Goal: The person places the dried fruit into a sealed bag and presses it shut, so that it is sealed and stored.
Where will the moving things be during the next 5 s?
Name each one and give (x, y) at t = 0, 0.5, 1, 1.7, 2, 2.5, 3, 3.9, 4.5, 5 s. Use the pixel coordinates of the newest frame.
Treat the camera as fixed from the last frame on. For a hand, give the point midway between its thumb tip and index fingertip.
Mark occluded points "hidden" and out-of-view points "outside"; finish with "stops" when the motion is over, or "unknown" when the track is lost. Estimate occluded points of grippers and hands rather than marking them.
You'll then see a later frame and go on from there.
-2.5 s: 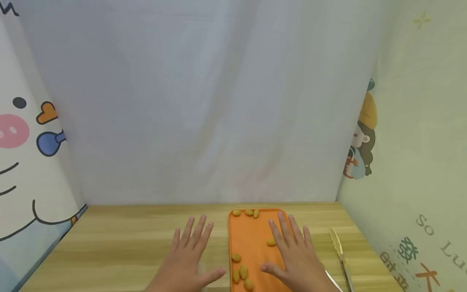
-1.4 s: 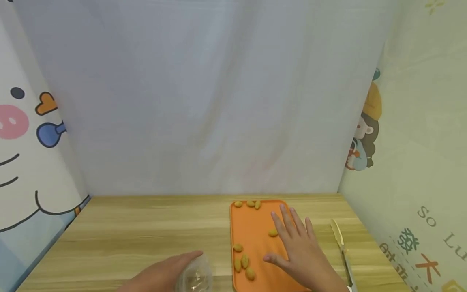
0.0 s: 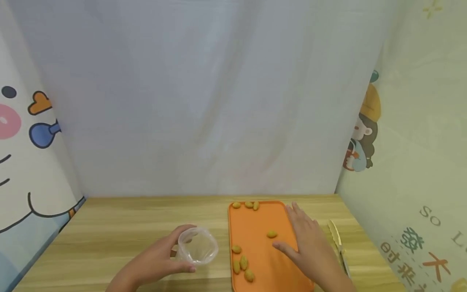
yellow-tipped metal tongs: (336, 249) (336, 249) (328, 254) (333, 248) (334, 241) (334, 239) (336, 238) (307, 239) (303, 238) (302, 237)
right hand: (274, 218) (322, 245) (324, 263) (333, 259) (335, 250) (331, 248) (332, 239) (312, 247) stops

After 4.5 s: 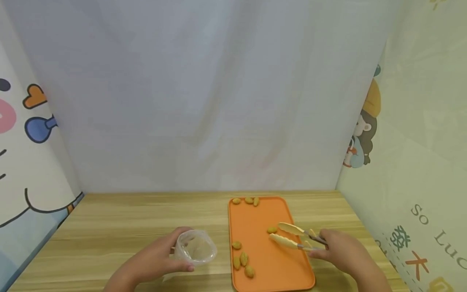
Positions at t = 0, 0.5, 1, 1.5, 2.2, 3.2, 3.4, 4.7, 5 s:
clear plastic zip bag: (195, 248) (195, 248) (196, 248) (196, 249) (195, 249) (196, 252) (196, 252) (201, 256) (201, 257)
yellow-tipped metal tongs: (304, 241) (303, 241) (300, 241) (298, 240) (295, 235) (280, 235) (273, 237) (249, 258) (250, 256)
yellow-brown dried fruit: (272, 230) (272, 230) (272, 230) (272, 230) (267, 223) (244, 222) (238, 226) (212, 252) hidden
left hand: (194, 242) (195, 242) (195, 242) (195, 243) (195, 243) (197, 245) (197, 246) (201, 250) (202, 251)
right hand: (308, 246) (309, 247) (306, 247) (304, 246) (301, 241) (289, 242) (283, 244) (260, 260) (261, 258)

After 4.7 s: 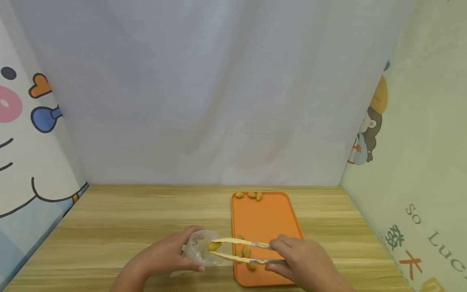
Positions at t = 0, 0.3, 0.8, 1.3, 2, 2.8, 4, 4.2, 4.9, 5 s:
yellow-tipped metal tongs: (252, 252) (253, 251) (263, 243) (270, 236) (274, 236) (279, 247) (282, 261) stops
right hand: (263, 255) (263, 253) (272, 246) (278, 240) (280, 236) (282, 246) (289, 263) stops

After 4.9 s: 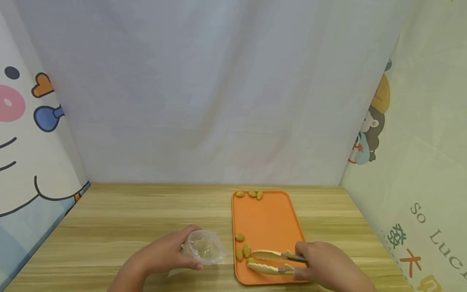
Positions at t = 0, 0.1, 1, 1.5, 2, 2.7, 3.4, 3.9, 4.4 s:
clear plastic zip bag: (203, 248) (203, 248) (203, 248) (204, 248) (204, 249) (204, 249) (211, 253) stops
yellow-tipped metal tongs: (282, 263) (282, 263) (281, 259) (276, 246) (273, 242) (267, 245) (259, 250) (254, 254) (256, 250)
yellow-brown dried fruit: (252, 261) (252, 261) (252, 254) (246, 238) (241, 234) (233, 237) (225, 241) (216, 253) (206, 248)
left hand: (203, 242) (202, 242) (203, 242) (203, 241) (203, 242) (203, 243) (210, 247) stops
right hand: (291, 265) (291, 265) (291, 262) (287, 252) (284, 247) (276, 249) (270, 254) (265, 256) (266, 252)

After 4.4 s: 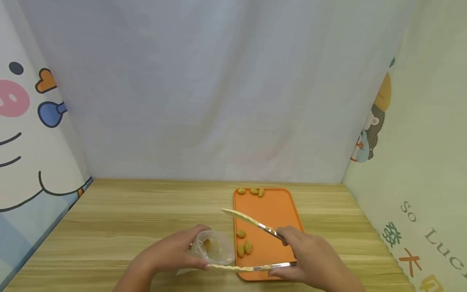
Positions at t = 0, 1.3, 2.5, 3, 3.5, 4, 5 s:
yellow-tipped metal tongs: (257, 247) (271, 244) (281, 251) (280, 251) (278, 251) (278, 251) (274, 237)
yellow-brown dried fruit: (248, 247) (248, 247) (248, 247) (248, 247) (248, 247) (249, 246) (242, 228)
right hand: (267, 248) (276, 240) (287, 256) (287, 256) (285, 256) (285, 255) (280, 240)

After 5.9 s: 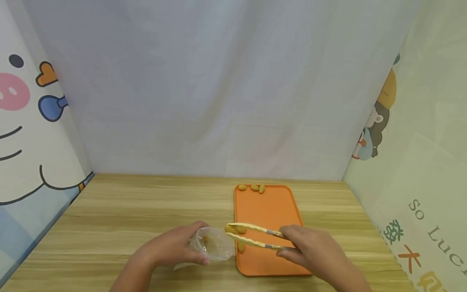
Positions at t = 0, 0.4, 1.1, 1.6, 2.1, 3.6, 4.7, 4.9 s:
yellow-tipped metal tongs: (267, 238) (257, 246) (255, 250) (255, 250) (254, 249) (272, 235) (276, 246) (275, 247)
yellow-brown dried fruit: (231, 230) (222, 241) (220, 243) (220, 244) (219, 245) (209, 244) stops
right hand: (275, 243) (265, 248) (263, 250) (262, 249) (261, 249) (275, 235) (282, 246) (280, 247)

